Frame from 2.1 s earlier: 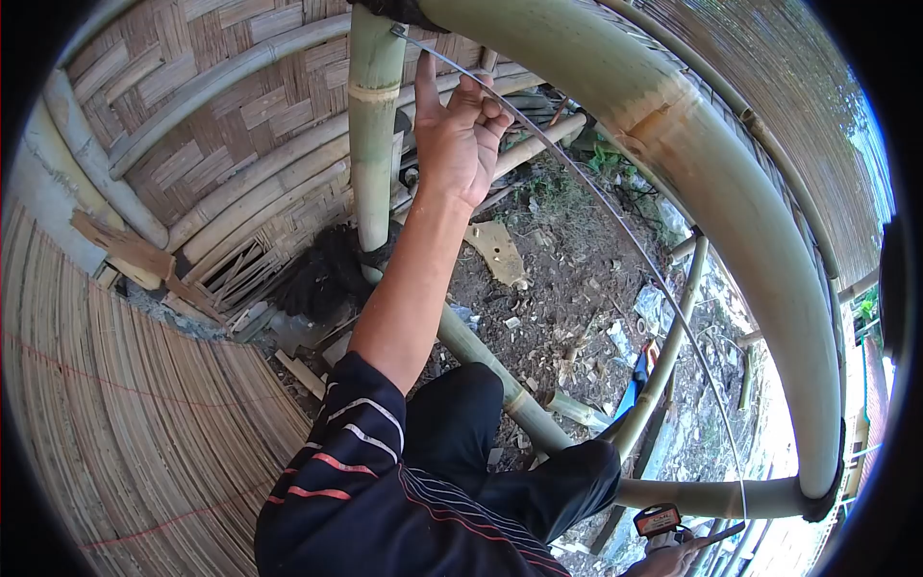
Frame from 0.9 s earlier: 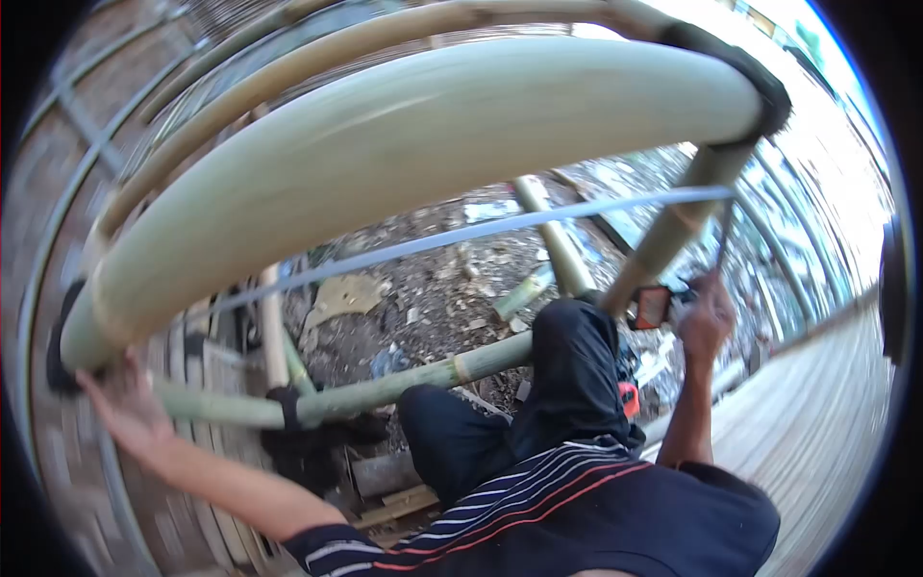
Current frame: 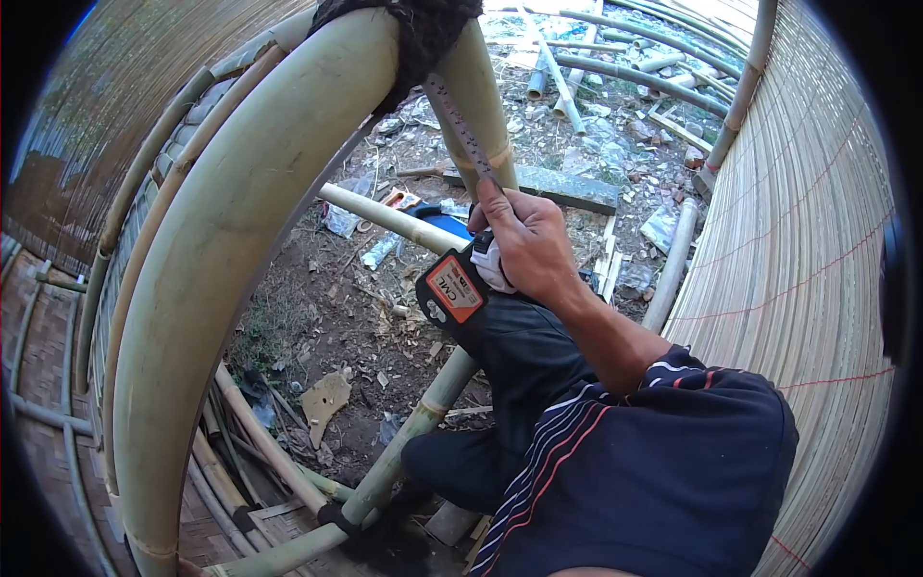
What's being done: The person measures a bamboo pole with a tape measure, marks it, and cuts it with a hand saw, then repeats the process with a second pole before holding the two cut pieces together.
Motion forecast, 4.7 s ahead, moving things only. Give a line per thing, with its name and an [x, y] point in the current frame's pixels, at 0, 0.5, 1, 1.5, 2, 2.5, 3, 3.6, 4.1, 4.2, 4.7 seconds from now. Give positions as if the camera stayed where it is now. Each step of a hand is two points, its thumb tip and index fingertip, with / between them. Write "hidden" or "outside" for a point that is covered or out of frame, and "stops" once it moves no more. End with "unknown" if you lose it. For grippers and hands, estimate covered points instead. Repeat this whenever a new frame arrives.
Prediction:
tape measure with orange label: [483, 267] [474, 255] [470, 254] [478, 259] [483, 232] [191, 138] hidden hidden hidden hidden hidden
left hand: outside/[162, 574] outside/[160, 564] outside outside/[166, 573] outside outside unknown
right hand: [482, 185]/[476, 231] [476, 169]/[471, 215] [474, 167]/[469, 214] [478, 175]/[473, 218] [525, 177]/[517, 195] [612, 6]/[617, 16] outside unknown

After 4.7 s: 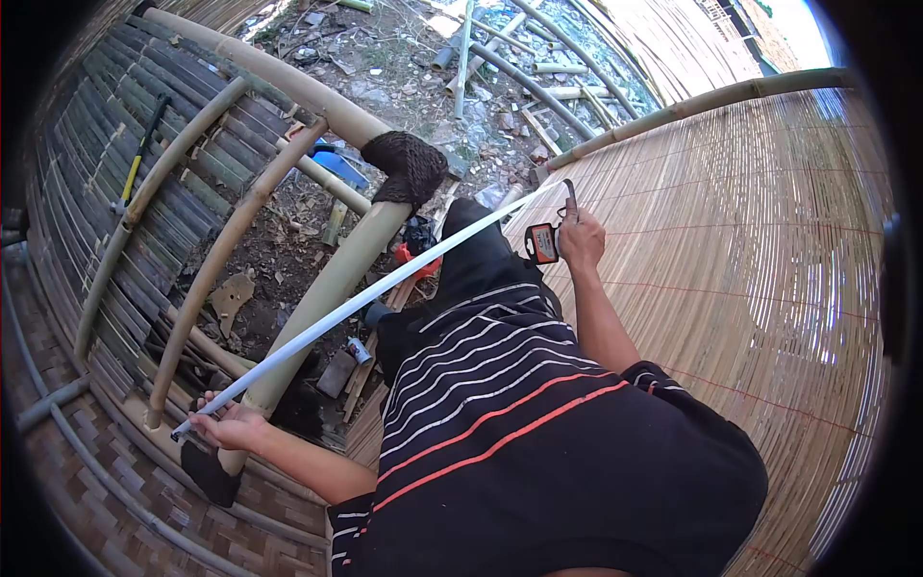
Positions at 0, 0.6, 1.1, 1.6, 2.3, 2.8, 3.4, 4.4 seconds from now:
tape measure with orange label: [551, 241] [568, 95] [583, 75] [522, 8] outside outside outside [452, 35]
left hand: [188, 417]/[192, 408] [299, 199]/[292, 212] [360, 121]/[354, 136] [349, 131]/[351, 152] [400, 117]/[398, 136] outside outside [457, 44]/[450, 48]
right hand: [568, 199]/[568, 218] [561, 106]/[564, 121] [569, 84]/[570, 92] [520, 29]/[526, 37] outside outside outside [459, 51]/[455, 63]

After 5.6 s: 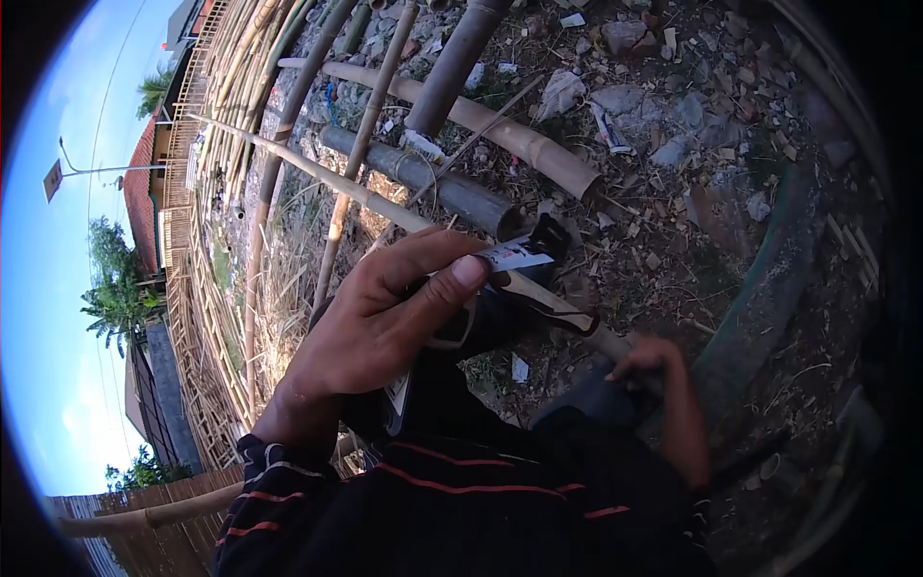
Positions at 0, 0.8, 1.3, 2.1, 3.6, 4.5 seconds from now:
tape measure with orange label: [433, 325] [448, 345] [558, 319] [687, 380] [443, 191] [418, 181]
long thin green bamboo pole: [397, 213] [485, 175] [628, 261] [561, 204] stops
left hand: [475, 262]/[496, 276] [490, 310]/[495, 302] [629, 302]/[612, 300] [729, 377]/[707, 375] [482, 198]/[470, 193] [454, 166]/[445, 162]
right hand: [614, 381]/[621, 373] [646, 291]/[666, 258] [730, 376]/[782, 348] [744, 399]/[757, 394] [788, 423]/[787, 425] [792, 425]/[792, 427]

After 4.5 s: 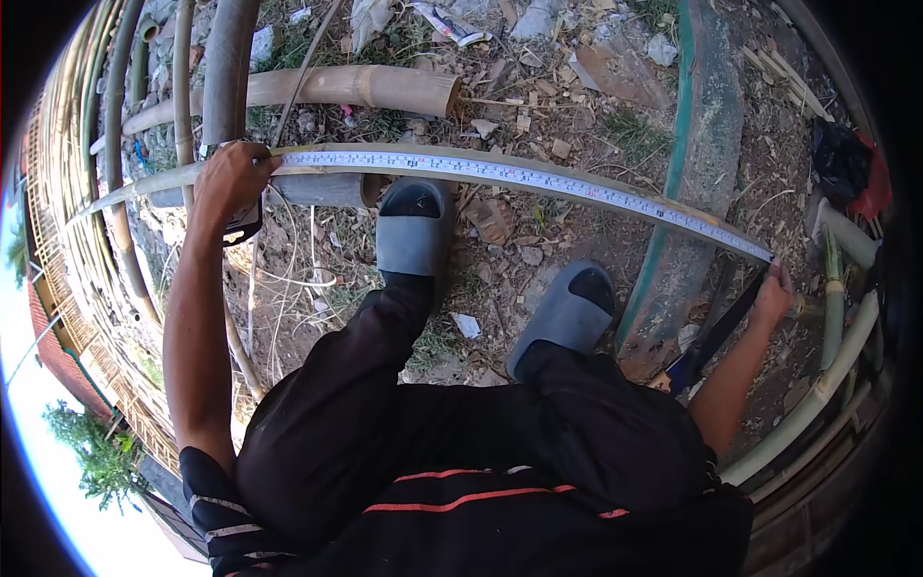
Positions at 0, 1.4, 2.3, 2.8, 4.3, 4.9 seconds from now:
tape measure with orange label: [242, 202] [333, 201] [336, 203] [336, 205] [337, 223] [389, 278]
long thin green bamboo pole: [375, 151] [375, 151] [375, 151] [375, 151] [424, 150] [418, 152]
left hand: [276, 158]/[265, 158] [391, 147]/[380, 143] [387, 144]/[379, 142] [386, 145]/[376, 142] [398, 162]/[392, 153] [446, 252]/[438, 248]
right hand: [774, 257]/[773, 257] [644, 212]/[657, 172] [491, 139]/[501, 133] [478, 143]/[485, 137] [459, 143]/[474, 140] [460, 144]/[469, 142]

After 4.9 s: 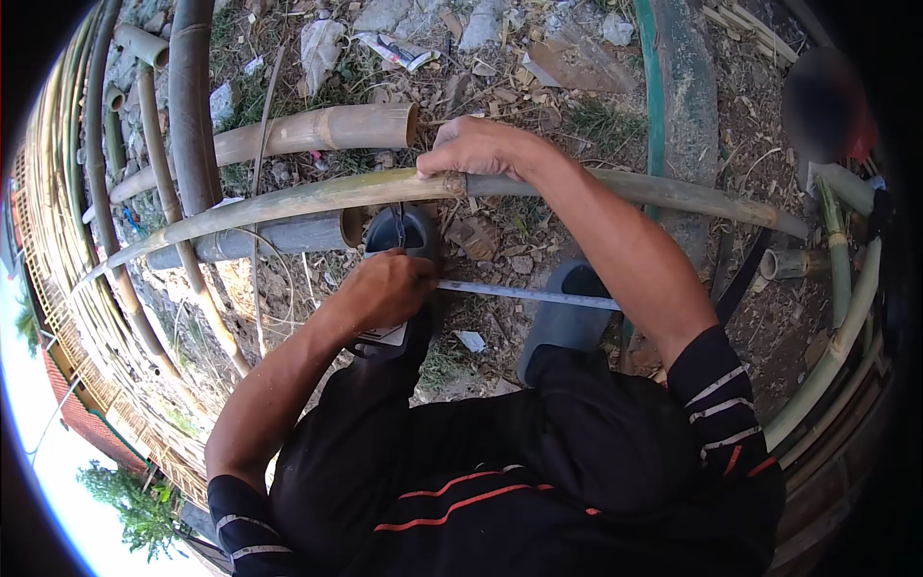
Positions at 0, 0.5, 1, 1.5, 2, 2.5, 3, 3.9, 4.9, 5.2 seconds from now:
tape measure with orange label: [387, 310] [380, 304] [341, 300] [341, 300] [341, 300] hidden hidden hidden hidden hidden
long thin green bamboo pole: [389, 186] [388, 186] [397, 186] [566, 185] [667, 203] [678, 183] [691, 186] [693, 178] [674, 186] [679, 197]
blue hand saw with wooden handle: [738, 284] [738, 284] [738, 284] [738, 284] [738, 284] [738, 284] [738, 284] [752, 452] [694, 265] [678, 270]
left hand: [431, 283]/[424, 279] [424, 282]/[422, 259] [403, 177]/[387, 179] [491, 181]/[467, 181] [662, 203]/[623, 188] [683, 180]/[640, 166] [687, 185]/[643, 173] [692, 183]/[647, 166] [680, 183]/[638, 160] [693, 189]/[646, 173]
right hand: [421, 178]/[435, 169] [421, 175]/[442, 191] [422, 175]/[446, 188] [516, 187]/[541, 186] [739, 300]/[749, 293] [660, 404]/[673, 394] [652, 393]/[659, 385] [584, 521]/[609, 522] [681, 390]/[671, 372] [671, 391]/[661, 377]

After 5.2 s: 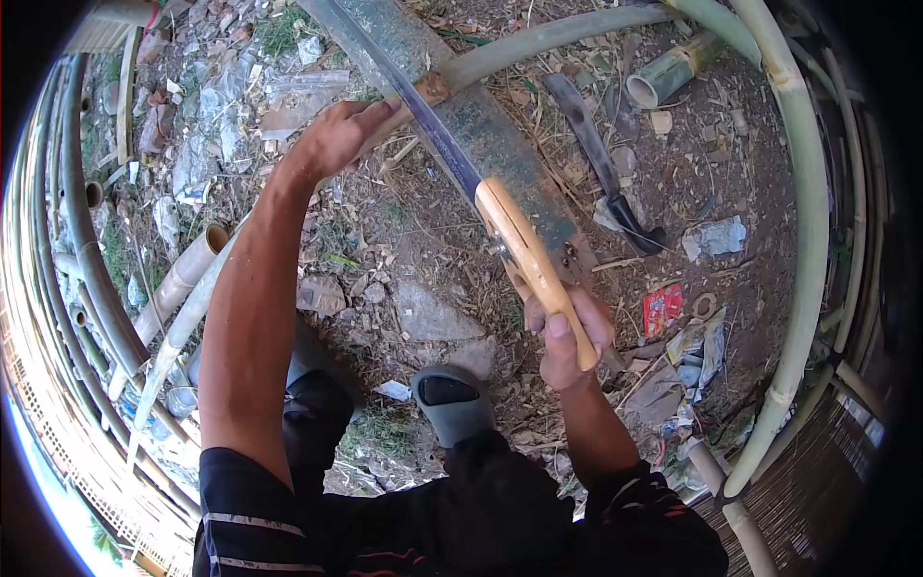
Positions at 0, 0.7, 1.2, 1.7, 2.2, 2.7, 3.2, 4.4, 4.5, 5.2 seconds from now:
long thin green bamboo pole: [389, 115] [382, 117] [357, 127] [347, 143] [350, 140] [350, 138] [349, 144] [349, 145] [351, 145] [357, 156]
blue hand saw with wooden handle: [469, 176] [458, 184] [392, 131] [417, 212] [381, 148] [370, 138] [369, 125] [443, 270] [407, 185] [370, 137]
left hand: [396, 96]/[383, 127] [384, 99]/[378, 123] [364, 151]/[347, 142] [343, 168]/[337, 156] [341, 168]/[340, 154] [339, 166]/[337, 153] [337, 172]/[338, 159] [343, 176]/[341, 159] [344, 174]/[340, 156] [343, 171]/[341, 165]
right hand: [548, 313]/[538, 305] [538, 323]/[530, 312] [469, 265]/[477, 274] [486, 350]/[487, 344] [443, 292]/[456, 303] [439, 298]/[447, 298] [433, 284]/[439, 281] [512, 396]/[509, 388] [469, 322]/[480, 334] [433, 288]/[446, 305]

